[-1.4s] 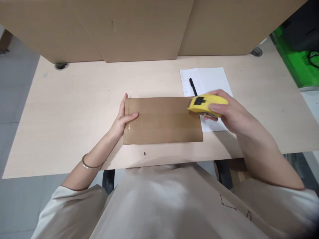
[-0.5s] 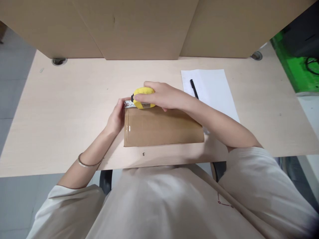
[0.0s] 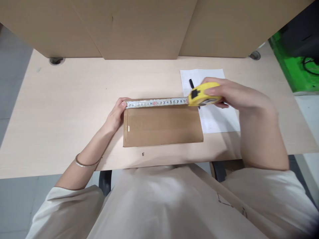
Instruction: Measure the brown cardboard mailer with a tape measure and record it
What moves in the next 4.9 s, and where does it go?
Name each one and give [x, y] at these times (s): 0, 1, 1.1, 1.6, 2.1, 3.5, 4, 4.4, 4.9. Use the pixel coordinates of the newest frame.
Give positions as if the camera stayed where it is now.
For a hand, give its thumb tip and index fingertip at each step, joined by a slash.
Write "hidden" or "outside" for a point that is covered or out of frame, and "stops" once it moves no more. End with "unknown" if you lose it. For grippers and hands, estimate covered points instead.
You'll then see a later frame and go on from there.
brown cardboard mailer box: [162, 122] [162, 122] [162, 122] [162, 122] [162, 122] [153, 118] [157, 117] stops
yellow tape measure: [205, 95] [214, 95] [189, 103] [152, 114] [154, 112] [148, 121] [152, 120] stops
black pen: [194, 92] [194, 92] [194, 92] [194, 92] [195, 93] [207, 86] [203, 87] [202, 94] [201, 100]
white sheet of paper: [210, 101] [210, 101] [210, 101] [210, 101] [210, 101] [209, 101] [200, 104] stops
left hand: [126, 100]/[130, 102] [126, 100]/[131, 102] [126, 100]/[132, 102] [134, 127]/[131, 93] [134, 125]/[130, 96] [147, 138]/[138, 129] [149, 133]/[137, 133] [146, 133]/[138, 134] [146, 132]/[139, 134]
right hand: [197, 94]/[203, 95] [206, 95]/[207, 95] [182, 109]/[184, 98] [150, 124]/[147, 102] [193, 99]/[199, 104] [204, 87]/[202, 99] [185, 95]/[194, 98] [175, 107]/[185, 105] [177, 109]/[185, 109]

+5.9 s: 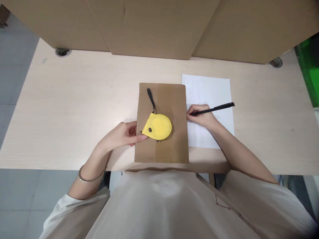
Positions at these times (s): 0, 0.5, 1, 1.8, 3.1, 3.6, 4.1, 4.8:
brown cardboard mailer box: [162, 121] [162, 121] [162, 121] [162, 121] [170, 122] stops
yellow tape measure: [158, 126] [158, 126] [158, 126] [167, 124] [221, 92] [164, 66] [187, 67] [207, 66]
black pen: [211, 110] [211, 110] [202, 100] [190, 107] stops
left hand: [149, 137]/[142, 136] [149, 137]/[142, 136] [149, 136]/[143, 136] [143, 124]/[135, 139] [171, 121]/[152, 77] [164, 83]/[166, 65] [154, 62]/[160, 75] [160, 65]/[164, 71]
right hand: [184, 116]/[190, 118] [183, 117]/[190, 118] [192, 105]/[207, 115] [165, 135]/[157, 113] [212, 82]/[197, 88] [141, 55]/[164, 79] [162, 56]/[179, 76] [185, 59]/[189, 80]

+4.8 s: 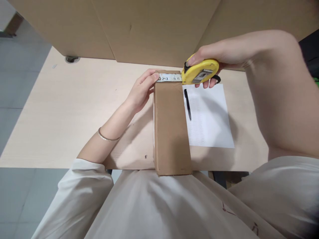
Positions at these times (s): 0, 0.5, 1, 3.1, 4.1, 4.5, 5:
brown cardboard mailer box: [172, 122] [170, 122] [168, 121] [165, 127] stops
yellow tape measure: [200, 72] [184, 70] [191, 58] [185, 89] [198, 88] [156, 94] [188, 81]
right hand: [182, 65]/[186, 83] [166, 62]/[182, 79] [177, 41]/[185, 59] [172, 86]/[182, 95] [183, 84]/[190, 96] [144, 93]/[158, 95] [182, 71]/[184, 80]

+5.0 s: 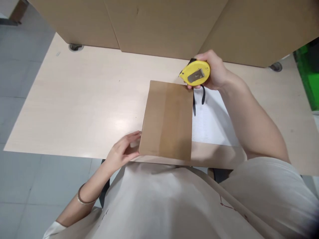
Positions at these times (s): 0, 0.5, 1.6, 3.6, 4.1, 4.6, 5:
brown cardboard mailer box: [167, 119] [161, 110] [167, 120] stops
yellow tape measure: [195, 73] [232, 99] [160, 97] hidden [220, 101] [189, 96] [172, 104]
left hand: [141, 155]/[139, 135] [132, 111]/[132, 101] [137, 112]/[136, 93] [135, 93]/[138, 94] [135, 94]/[137, 94] [135, 94]/[138, 94] [125, 113]/[139, 93]
right hand: [191, 61]/[192, 71] [220, 84]/[219, 95] [141, 93]/[156, 100] unknown

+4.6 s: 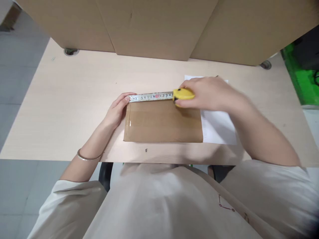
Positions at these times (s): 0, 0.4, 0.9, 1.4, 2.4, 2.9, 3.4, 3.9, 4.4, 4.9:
brown cardboard mailer box: [163, 119] [163, 119] [164, 119] [160, 111] [164, 109] stops
yellow tape measure: [184, 96] [168, 104] [166, 102] [148, 99] [150, 101] stops
black pen: [193, 92] [193, 92] [193, 92] [193, 92] [214, 97] [216, 109] [216, 111] [218, 108] [214, 111] [215, 111]
left hand: [131, 96]/[135, 95] [122, 115]/[136, 95] [130, 128]/[134, 101] [151, 145]/[132, 117] [126, 114]/[124, 100] [148, 126]/[148, 97] [149, 122]/[148, 101] [149, 120]/[151, 98] stops
right hand: [177, 101]/[183, 97] [162, 111]/[162, 87] unknown

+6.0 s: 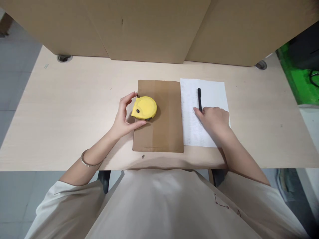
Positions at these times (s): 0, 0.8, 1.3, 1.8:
yellow tape measure: [145, 108] [150, 121] [203, 99] [197, 110]
black pen: [200, 103] [191, 104] stops
left hand: [145, 127]/[133, 93] [154, 131]/[150, 107] [129, 105]/[131, 92] [139, 109]/[137, 90]
right hand: [193, 110]/[202, 120] [156, 125]/[136, 113] [209, 88]/[182, 93] [204, 99]/[188, 103]

